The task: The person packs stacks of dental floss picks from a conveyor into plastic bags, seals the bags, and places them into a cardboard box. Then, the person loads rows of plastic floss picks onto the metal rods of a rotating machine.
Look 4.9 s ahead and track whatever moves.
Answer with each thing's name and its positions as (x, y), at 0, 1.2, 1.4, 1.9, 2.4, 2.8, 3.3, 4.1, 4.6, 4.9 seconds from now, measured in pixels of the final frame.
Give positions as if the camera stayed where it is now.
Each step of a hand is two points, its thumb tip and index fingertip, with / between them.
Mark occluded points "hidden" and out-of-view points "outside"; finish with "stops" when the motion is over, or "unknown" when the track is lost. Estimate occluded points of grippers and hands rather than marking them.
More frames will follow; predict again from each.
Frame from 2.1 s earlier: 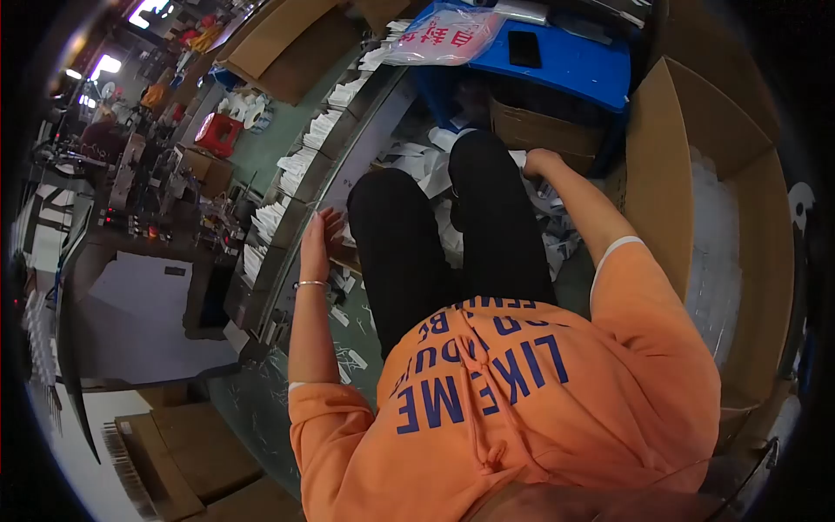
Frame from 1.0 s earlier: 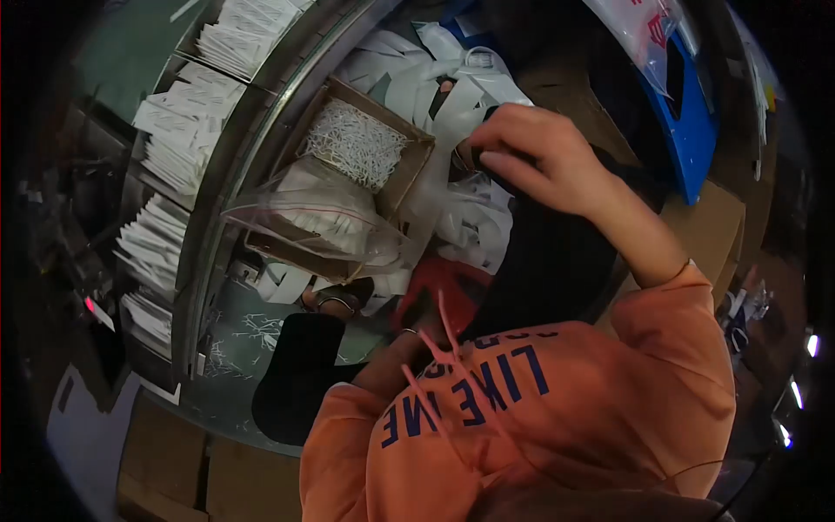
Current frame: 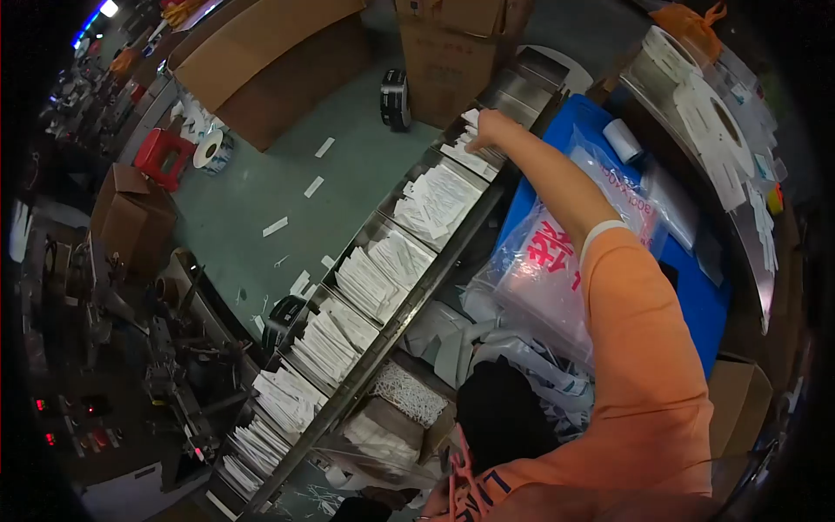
clear plastic zip bag: (372, 444) (372, 444) (372, 444) (372, 444) (367, 463) (395, 463) (367, 466) (369, 459) (375, 441) (375, 442)
stack of white floss pick packets: (470, 146) (461, 148) (460, 149) (464, 141) (449, 265) (338, 506) (360, 454) hidden hidden hidden
left hand: (462, 490)/(455, 484) (430, 457)/(422, 450) (427, 462)/(418, 456) (398, 501)/(387, 494) (386, 494)/(370, 484) (379, 489)/(361, 476) (360, 508)/(333, 492) (393, 489)/(395, 486) (411, 460)/(410, 459) (412, 458)/(410, 459)
right hand: (464, 149)/(477, 130) (460, 167)/(461, 121) (458, 171)/(458, 135) (465, 156)/(467, 124) (449, 262)/(429, 254) (347, 502)/(330, 483) (381, 460)/(350, 460) (414, 214)/(433, 183) (426, 210)/(437, 160) (424, 220)/(427, 161)

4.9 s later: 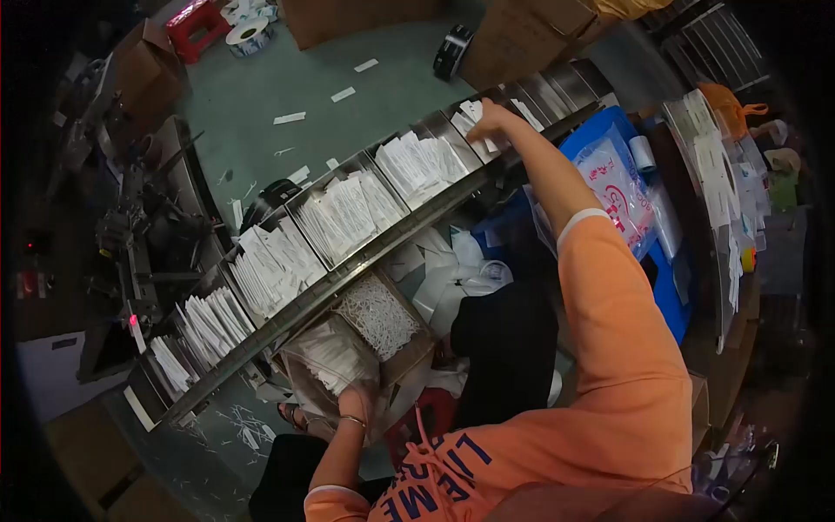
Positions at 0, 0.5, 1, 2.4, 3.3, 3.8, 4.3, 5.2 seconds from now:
clear plastic zip bag: (329, 361) (333, 367) (338, 380) (343, 360) (321, 373) (331, 368) (326, 364) (328, 385)
stack of white floss pick packets: (475, 127) (468, 125) (515, 98) (337, 345) hidden hidden hidden hidden
stack of white floss pick packets: (417, 164) (417, 164) (417, 164) (417, 164) (417, 164) (472, 129) (463, 129) (363, 323)
left hand: (365, 388)/(361, 389) (353, 402)/(345, 394) (335, 415)/(316, 403) (277, 377)/(292, 359) (309, 366)/(301, 351) (310, 351)/(304, 333) (310, 415)/(303, 391) (308, 419)/(294, 400)
right hand: (466, 142)/(482, 99) (470, 145)/(479, 109) (509, 104)/(510, 87) (366, 297)/(357, 301) (319, 343)/(321, 324) (458, 128)/(480, 116) (451, 140)/(472, 102) (345, 353)/(334, 308)

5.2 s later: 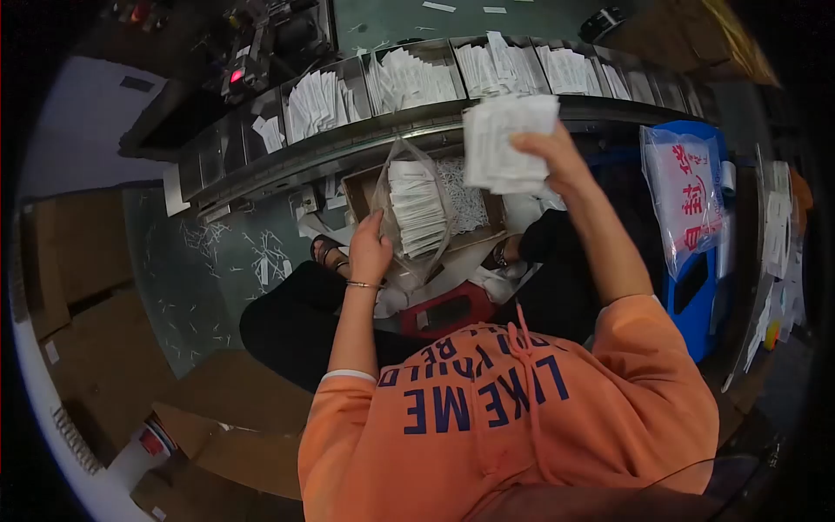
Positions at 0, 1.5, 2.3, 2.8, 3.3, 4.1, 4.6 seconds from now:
stack of white floss pick packets: (569, 72) (567, 70) (556, 62) (608, 58) (431, 199) hidden hidden
left hand: (377, 237)/(374, 211) (419, 233)/(428, 199) (404, 237)/(389, 207) (397, 232)/(383, 208) (374, 235)/(372, 207) (398, 232)/(398, 195) (416, 234)/(411, 180)
right hand: (510, 138)/(504, 109) (570, 60)/(590, 58) (541, 72)/(569, 55) (605, 52)/(608, 39) (438, 215)/(413, 151) (434, 174)/(426, 164) (463, 184)/(464, 179)

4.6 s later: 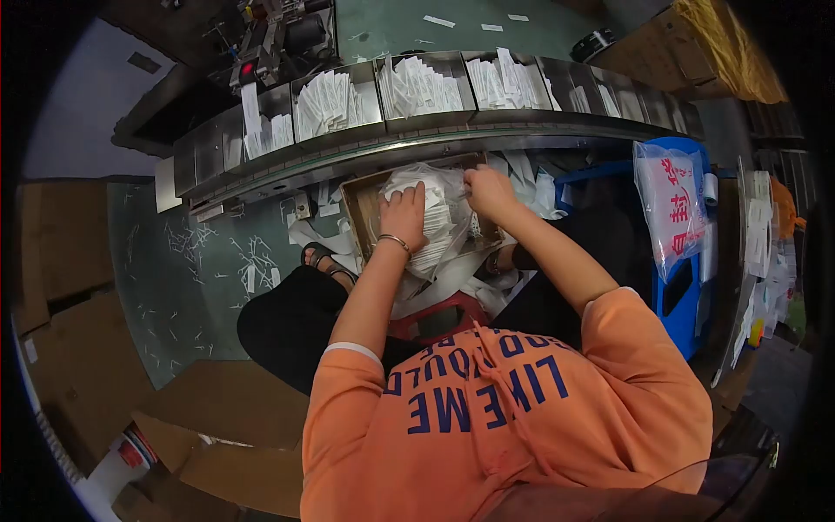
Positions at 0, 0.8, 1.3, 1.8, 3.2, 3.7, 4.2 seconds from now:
left hand: (418, 241)/(416, 186) (439, 239)/(429, 193) (435, 235)/(434, 187) (374, 203)/(402, 197) (396, 213)/(406, 198) (412, 227)/(409, 222) (402, 214)/(398, 210)
right hand: (466, 192)/(467, 187) (470, 216)/(461, 173) (470, 194)/(473, 173) (457, 185)/(429, 190) (438, 206)/(432, 204) (437, 225)/(430, 223) (441, 225)/(430, 219)

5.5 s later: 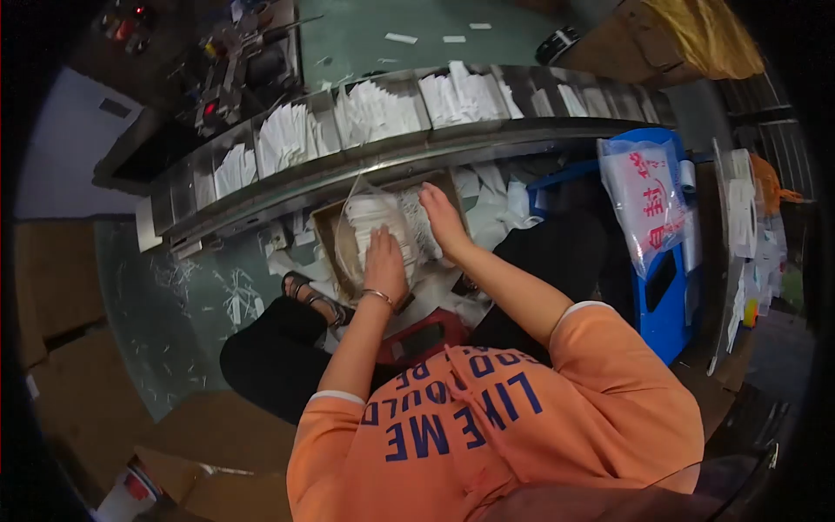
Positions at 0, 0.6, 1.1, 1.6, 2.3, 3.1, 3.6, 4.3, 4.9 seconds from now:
clear plastic zip bag: (376, 232) (384, 238) (382, 234) (397, 238) (389, 244) stops
stack of white floss pick packets: (461, 97) (444, 101) (447, 102) (445, 102) (442, 104) (449, 98) (448, 98) (441, 102) (507, 88)
left hand: (395, 262)/(394, 234) (403, 280)/(402, 239) (406, 282)/(406, 241) (400, 281)/(397, 242) (383, 286)/(372, 261) (381, 281)/(368, 259) (381, 281)/(369, 257) (372, 278)/(359, 257) (357, 264)/(347, 240)
right hand: (419, 195)/(420, 184) (439, 86)/(471, 83) (472, 105)/(477, 97) (429, 92)/(483, 77) (452, 74)/(458, 79) (458, 96)/(471, 100) (462, 92)/(473, 98) (423, 102)/(461, 81) (504, 83)/(499, 72)

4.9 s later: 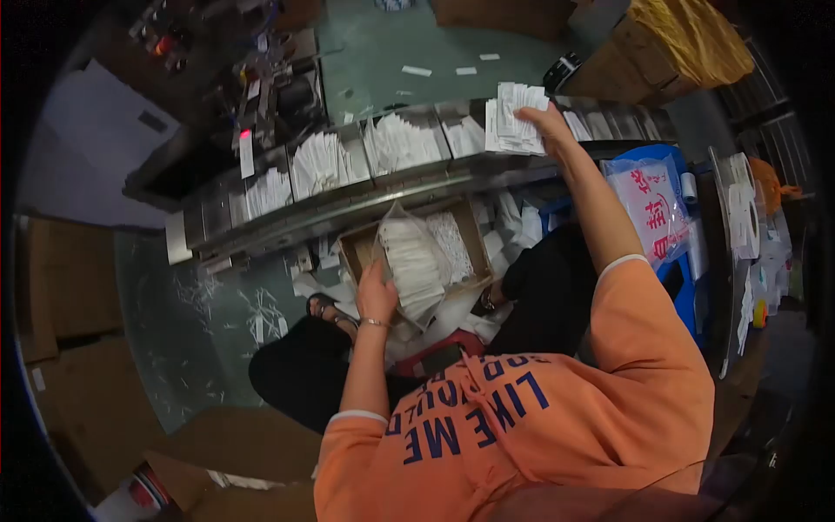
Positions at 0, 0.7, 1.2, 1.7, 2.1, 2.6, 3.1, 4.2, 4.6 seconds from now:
stack of white floss pick packets: (517, 119) (395, 263) hidden hidden hidden hidden hidden hidden hidden
small bunch of white floss pick packets: hidden hidden hidden hidden (637, 121) (627, 121) (602, 126) (589, 104) (554, 129)
left hand: (385, 282)/(376, 259) (360, 269)/(337, 250) (362, 246)/(385, 250) (430, 306)/(417, 241) (423, 289)/(413, 243) (450, 256)/(431, 212) (439, 262)/(421, 224) (415, 291)/(399, 265) (406, 294)/(395, 278)
right hand: (514, 114)/(509, 104) (396, 271)/(381, 232) (423, 212)/(411, 217) (517, 155)/(517, 133) (636, 113)/(639, 117) (622, 105)/(614, 112) (601, 116)/(604, 124) (579, 109)/(583, 103) (546, 107)/(542, 125)

